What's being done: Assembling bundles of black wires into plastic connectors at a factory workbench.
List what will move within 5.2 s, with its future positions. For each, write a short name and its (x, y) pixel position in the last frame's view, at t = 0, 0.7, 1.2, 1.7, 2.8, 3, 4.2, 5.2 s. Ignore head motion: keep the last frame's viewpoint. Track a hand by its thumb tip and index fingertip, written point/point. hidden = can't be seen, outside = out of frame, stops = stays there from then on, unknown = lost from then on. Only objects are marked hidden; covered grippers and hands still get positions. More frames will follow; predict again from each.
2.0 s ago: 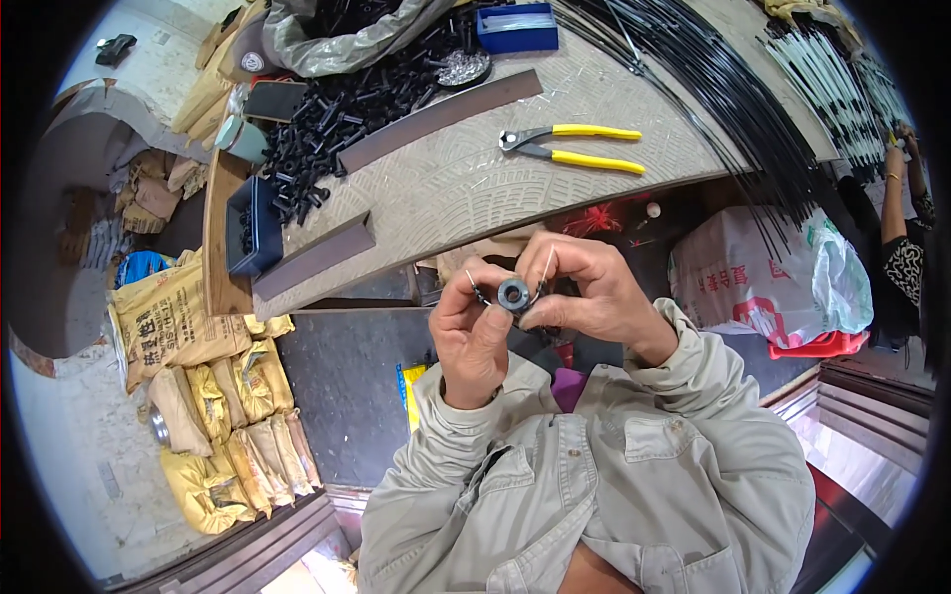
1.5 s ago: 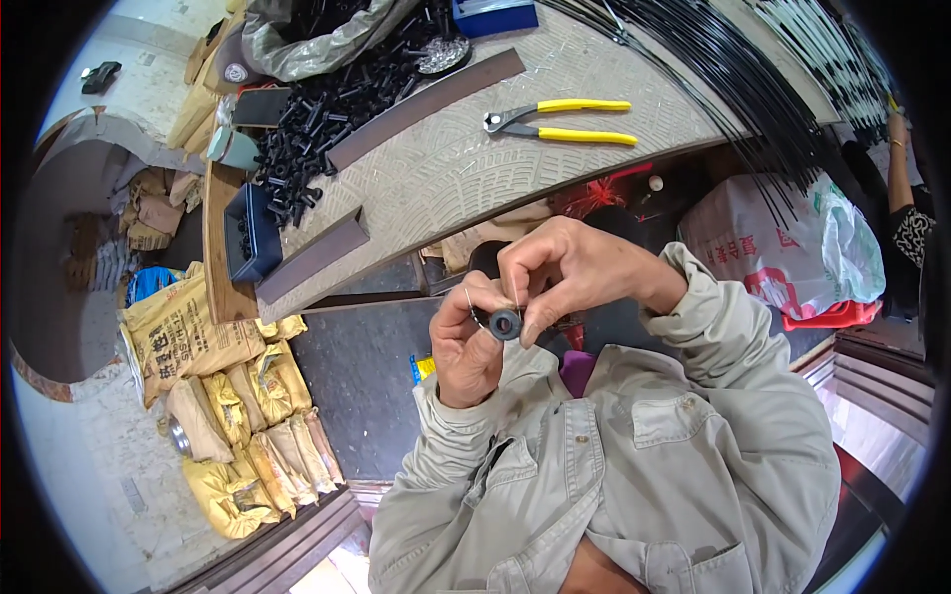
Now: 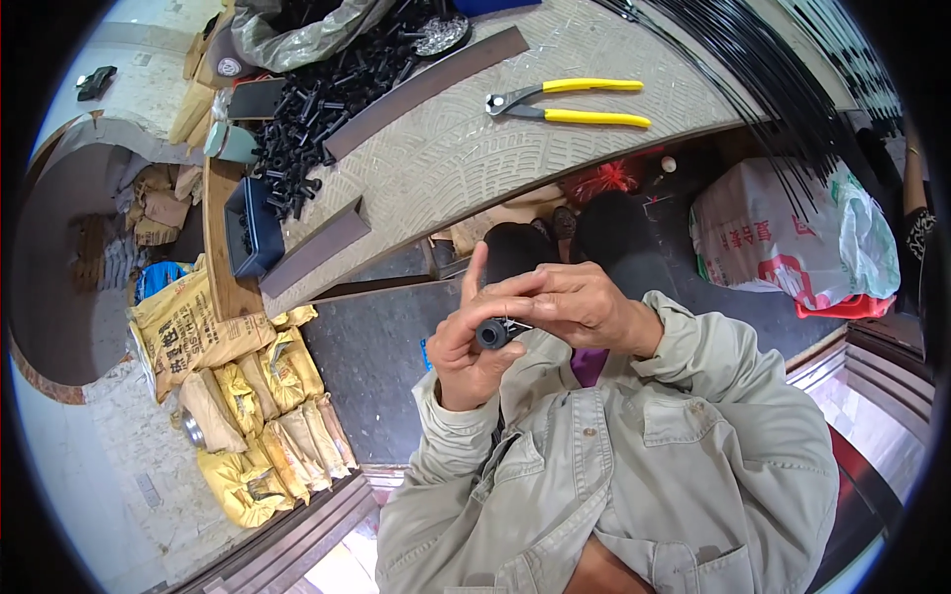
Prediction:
yellow-handled end-cutting pliers: (556, 101) (548, 97) (582, 236) (587, 279) (629, 333) (627, 307) (595, 116) (419, 9)
black rib bundle with round plastic connector: (492, 334) (499, 295) (495, 292) (498, 297) (548, 338) (542, 326) (514, 292) (471, 285)
left hand: (533, 345)/(521, 306) (485, 316)/(534, 285) (486, 314)/(518, 287) (489, 321)/(527, 275) (584, 392)/(593, 308) (589, 376)/(585, 290) (512, 310)/(539, 256) (452, 308)/(502, 256)
right hand: (528, 321)/(512, 310) (571, 113)/(584, 85) (624, 209)/(573, 184) (632, 254)/(601, 219) (684, 370)/(656, 332) (670, 335)/(650, 286) (592, 166)/(590, 169) (451, 23)/(457, 15)

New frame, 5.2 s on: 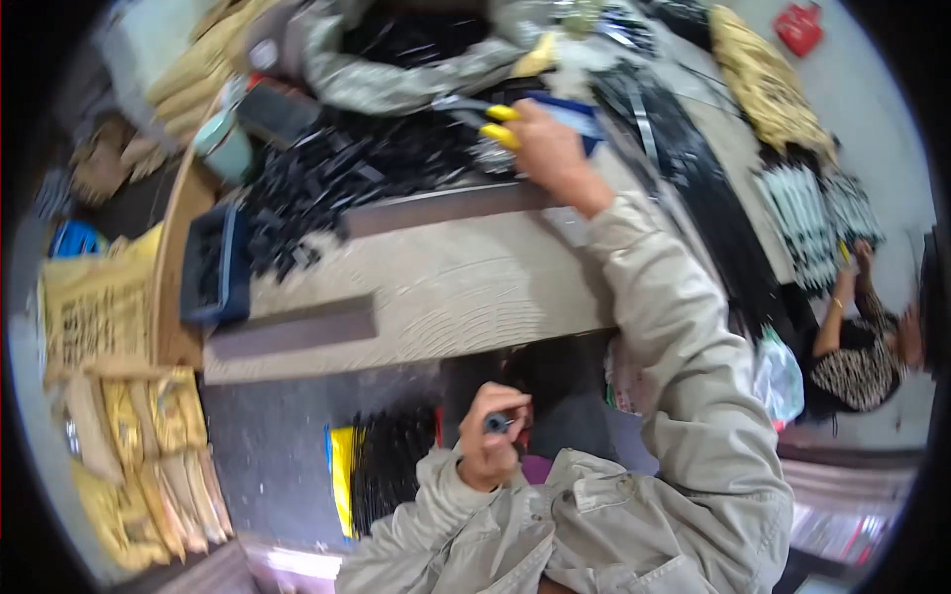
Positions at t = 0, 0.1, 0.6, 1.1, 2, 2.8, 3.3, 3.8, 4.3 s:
yellow-handled end-cutting pliers: (498, 123) (498, 126) (625, 399) (657, 414) (640, 426) (629, 459) (620, 420) (641, 434) (654, 429)
black rib bundle with round plastic connector: (496, 423) (486, 429) (539, 436) (592, 441) (567, 454) (539, 476) (549, 447) (564, 450) (556, 453)
left hand: (491, 447)/(517, 397) (481, 455)/(505, 404) (529, 447)/(543, 415) (602, 459)/(586, 429) (575, 469)/(567, 435) (537, 499)/(540, 450) (545, 478)/(558, 418) (577, 465)/(576, 428) (565, 473)/(560, 418)
right hand: (503, 144)/(511, 138) (506, 153)/(514, 146) (580, 440)/(580, 425) (621, 450)/(621, 435) (606, 441)/(615, 427) (574, 487)/(582, 475) (578, 452)/(591, 425) (649, 415)/(635, 391) (652, 429)/(659, 410)

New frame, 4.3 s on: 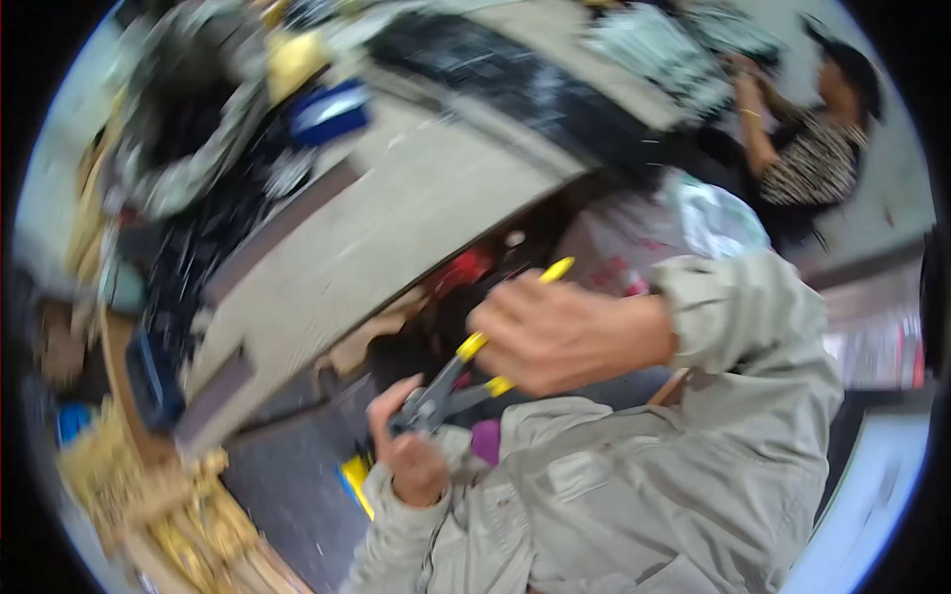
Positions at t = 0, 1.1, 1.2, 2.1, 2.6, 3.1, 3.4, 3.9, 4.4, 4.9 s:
yellow-handled end-cutting pliers: (481, 365) (539, 370) (538, 372) (414, 217) (404, 225) stops
black rib bundle with round plastic connector: (401, 423) (423, 409) (428, 409) (403, 480) (397, 495) hidden hidden hidden hidden hidden
left hand: (399, 442)/(409, 385) (410, 432)/(453, 379) (414, 432)/(456, 378) unknown
right hand: (520, 359)/(514, 337) (577, 380)/(549, 371) (577, 378)/(547, 370) (410, 260)/(411, 222) (508, 254)/(493, 243) (478, 201)/(463, 196) (478, 212)/(461, 204) (494, 219)/(478, 212) (509, 237)/(492, 231) (487, 124)/(495, 93)

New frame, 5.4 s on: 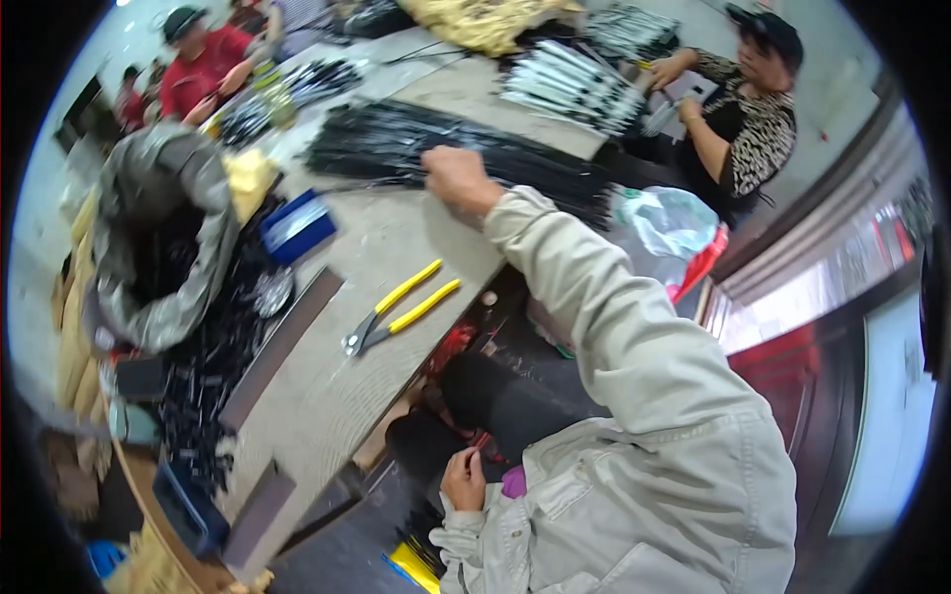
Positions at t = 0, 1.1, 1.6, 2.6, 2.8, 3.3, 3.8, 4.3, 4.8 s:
loose bunch of black wire ribs: (423, 181) (435, 65) (457, 56) (342, 239) (336, 258) (353, 215) (255, 258) (337, 240) (352, 290)
left hand: (475, 456)/(474, 452) (480, 450)/(477, 447) (474, 451)/(472, 447) (342, 222)/(346, 175) (343, 236)/(347, 198) (334, 183)/(353, 177) (242, 219)/(252, 195) (317, 201)/(299, 173) (277, 311)/(205, 289)
right hand: (434, 175)/(432, 171) (434, 70)/(457, 75) (415, 44)/(426, 45) (401, 274)/(380, 288) (389, 274)/(375, 285) (368, 192)/(374, 199) (509, 88)/(495, 100) (372, 266)/(372, 267) (390, 328)/(382, 340)

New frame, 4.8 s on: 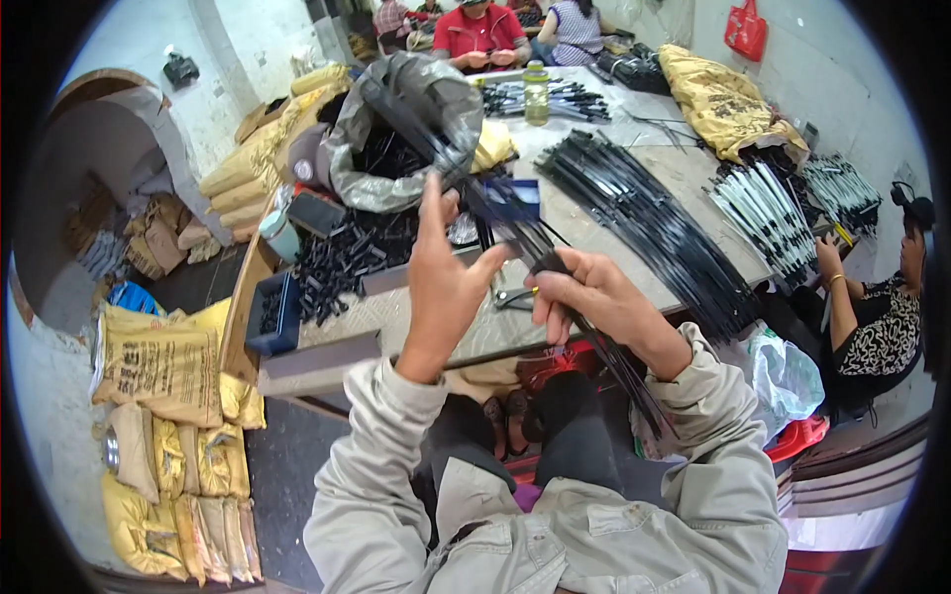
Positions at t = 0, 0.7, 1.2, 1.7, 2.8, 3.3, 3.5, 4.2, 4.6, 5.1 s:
loose bunch of black wire ribs: (532, 249) (451, 271) (426, 264) (425, 274) (444, 347) (449, 344) (457, 339) (447, 340) stops
left hand: (484, 224)/(449, 181) (450, 229)/(451, 209) (422, 237)/(429, 223) (432, 246)/(434, 227) (457, 386)/(455, 319) (453, 362)/(461, 323) (455, 362)/(462, 320) (455, 372)/(462, 322) (450, 361)/(461, 318) (450, 357)/(457, 314)
right hand: (544, 277)/(533, 285) (481, 328)/(451, 330) (453, 303)/(428, 314) (452, 318)/(426, 329) (461, 399)/(451, 389) (481, 320)/(477, 321) (455, 224)/(465, 232) (495, 178)/(498, 181) (514, 195)/(513, 193) (512, 183)/(509, 183)

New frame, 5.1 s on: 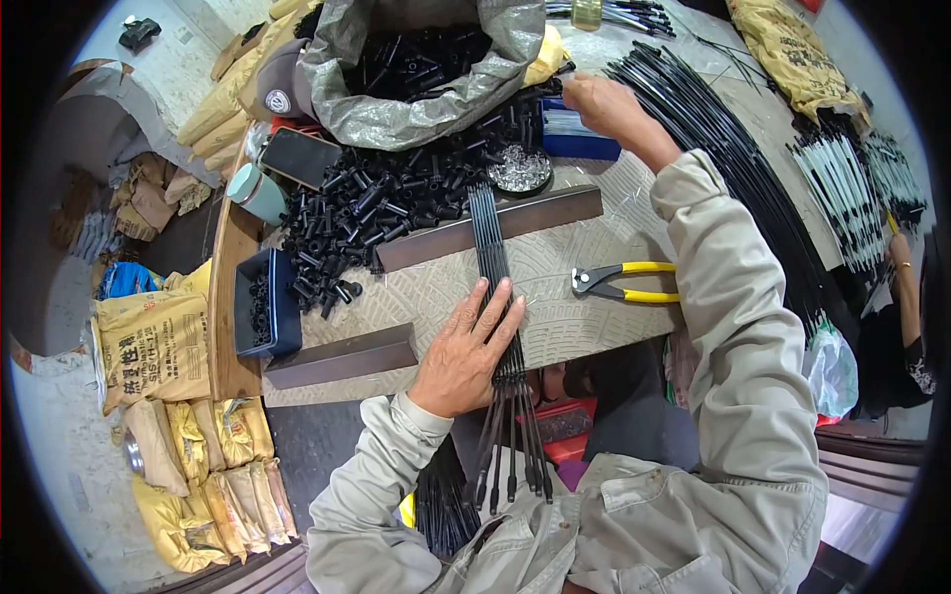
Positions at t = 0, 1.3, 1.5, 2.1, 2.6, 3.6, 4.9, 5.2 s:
loose bunch of black wire ribs: (502, 339) (499, 352) (500, 354) (499, 356) (500, 359) (506, 355) (503, 361) (503, 363)
left hand: (507, 357)/(516, 301) (530, 386)/(511, 301) (529, 381)/(510, 301) (501, 355)/(509, 301) (486, 349)/(508, 299) (523, 369)/(509, 299) (530, 392)/(499, 293) (526, 391)/(500, 296)
right hand: (573, 107)/(569, 105) (511, 187)/(500, 188) (509, 185)/(499, 184) (513, 183)/(502, 182) (508, 184)/(499, 185) (505, 188)/(496, 181) (518, 185)/(511, 187) (510, 183)/(506, 183)

